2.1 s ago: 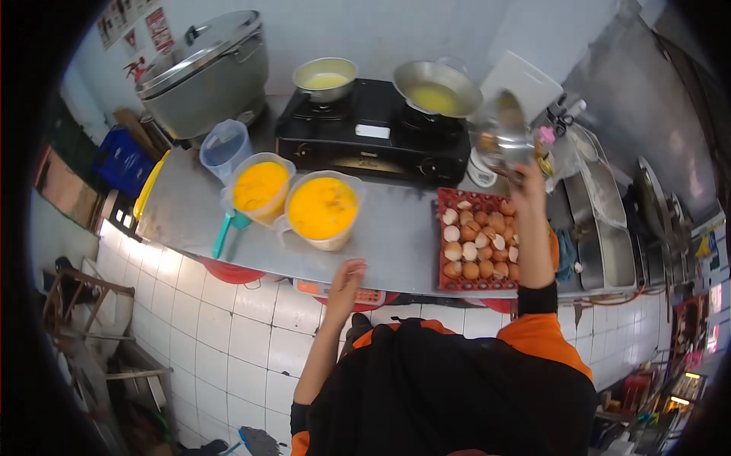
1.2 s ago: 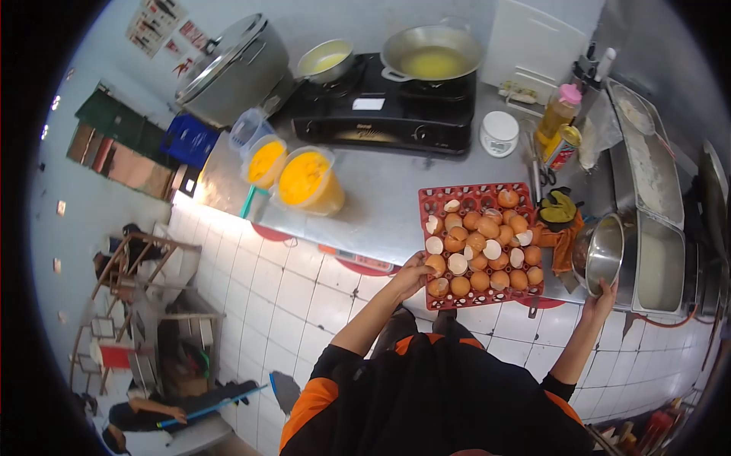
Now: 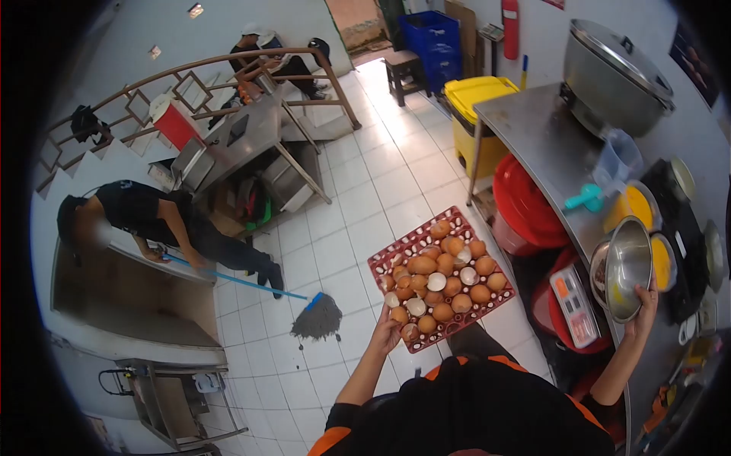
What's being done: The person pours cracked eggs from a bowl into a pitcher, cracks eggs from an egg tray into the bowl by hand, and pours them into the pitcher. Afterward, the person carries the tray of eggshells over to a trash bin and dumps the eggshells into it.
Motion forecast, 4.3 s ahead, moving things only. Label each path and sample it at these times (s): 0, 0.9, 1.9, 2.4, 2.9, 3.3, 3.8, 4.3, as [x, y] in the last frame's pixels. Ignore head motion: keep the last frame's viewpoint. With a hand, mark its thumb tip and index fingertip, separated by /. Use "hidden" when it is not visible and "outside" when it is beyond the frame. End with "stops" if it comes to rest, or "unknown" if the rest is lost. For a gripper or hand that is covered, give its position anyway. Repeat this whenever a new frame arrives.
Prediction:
steel bowl: [627, 268] [392, 74] [414, 56] [446, 69] [468, 78] stops
red plastic egg tray: [441, 278] [308, 118] [375, 32] [416, 23] [447, 57] [455, 65] [459, 67] [462, 68]
red plastic egg tray: hidden hidden [497, 116] [497, 116] [497, 116] [497, 116] [489, 109] [483, 134]
pile of brown eggshells: [439, 282] [308, 118] [374, 32] [415, 23] [445, 56] [454, 62] [458, 62] [462, 62]
left hand: [400, 324]/[393, 295] [298, 163]/[291, 154] [355, 51]/[355, 51] [395, 30]/[396, 33] [423, 54]/[425, 58] [431, 57]/[434, 60] [434, 57]/[435, 60] [438, 57]/[440, 61]
right hand: [639, 288]/[647, 264] [418, 90]/[424, 82] [425, 76]/[432, 80] [451, 89]/[454, 95] [466, 100]/[462, 100] [489, 107]/[489, 111] [480, 102]/[483, 104] [470, 127]/[473, 133]

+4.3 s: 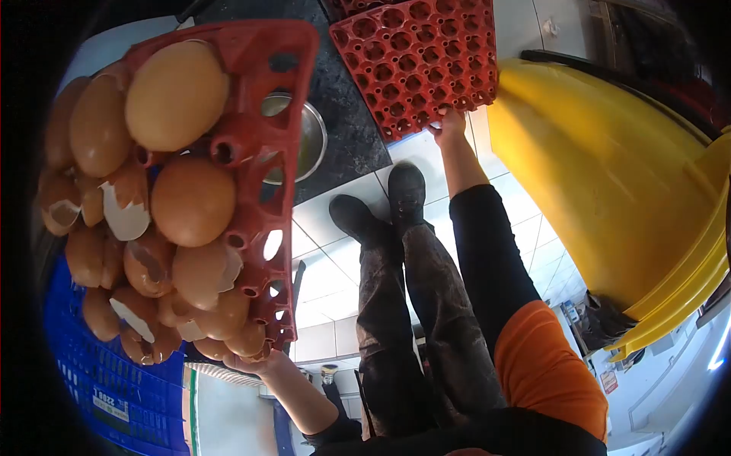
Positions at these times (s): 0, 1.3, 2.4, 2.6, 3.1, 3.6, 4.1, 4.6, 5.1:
red plastic egg tray: [188, 194] [187, 189] [204, 186] [214, 184] [215, 186] [215, 183] [208, 182] [209, 183] [210, 189]
red plastic egg tray: [420, 63] [437, 104] [434, 86] [432, 84] [435, 79] [422, 70] [434, 69] [429, 56] [439, 29]
pile of brown eggshells: [154, 217] [143, 213] [160, 208] [170, 202] [162, 221] [166, 207] [163, 197] [159, 203] [163, 211]
left hand: [221, 339]/[215, 310] [245, 342]/[216, 306] [243, 312]/[186, 316] [249, 317]/[200, 308] [249, 278]/[189, 286] [252, 287]/[195, 297] [250, 287]/[199, 293] [235, 290]/[196, 294] [220, 294]/[187, 294]
right hand: [437, 109]/[444, 101] [404, 165]/[403, 148] [437, 134]/[435, 119] [434, 124]/[431, 112] [434, 117]/[431, 103] [428, 108]/[428, 107] [443, 113]/[436, 99] [462, 66]/[466, 48] [499, 25]/[495, 17]

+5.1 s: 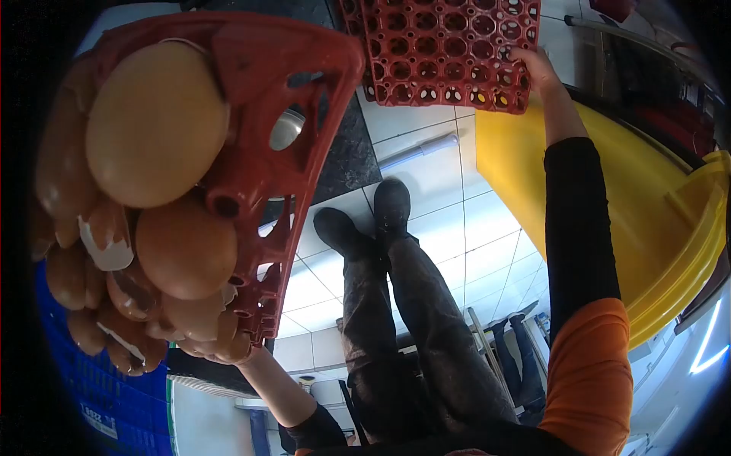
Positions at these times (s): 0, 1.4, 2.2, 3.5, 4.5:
red plastic egg tray: [200, 199] [179, 259] [173, 266] outside [629, 414]
red plastic egg tray: [451, 48] [425, 31] [246, 56] stops
pile of brown eggshells: [148, 222] [163, 271] [149, 277] [555, 391] [615, 357]
left hand: [213, 315]/[177, 315] [227, 332]/[197, 343] [216, 346]/[195, 329] unknown
right hand: [510, 51]/[505, 41] [514, 41]/[520, 18] [403, 76]/[399, 82] outside/[610, 450] [629, 415]/[628, 400]

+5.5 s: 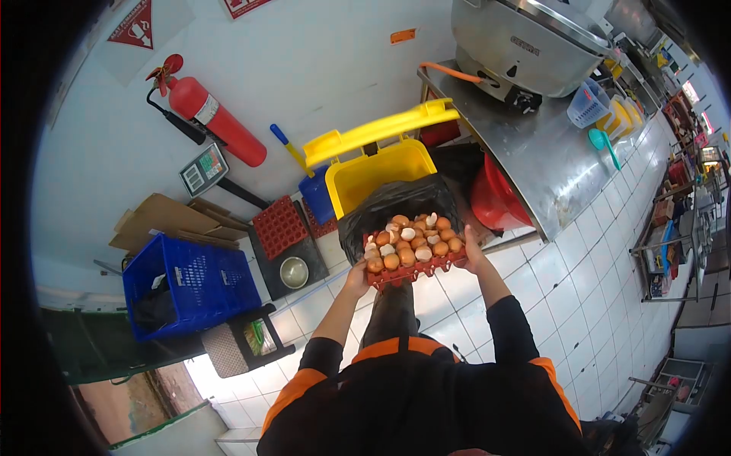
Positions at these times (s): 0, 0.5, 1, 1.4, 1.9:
red plastic egg tray: [416, 251] [407, 230] [413, 228] [349, 275] [257, 282]
pile of brown eggshells: [412, 242] [393, 227] [403, 225] [403, 225] hidden
left hand: [369, 258]/[374, 251] [357, 232]/[371, 233] [370, 223]/[377, 228] [300, 325]/[301, 299] [244, 332]/[234, 312]
right hand: [469, 224]/[449, 239] [447, 192]/[440, 219] [461, 187]/[447, 212] [410, 257]/[394, 257] [418, 315]/[423, 310]

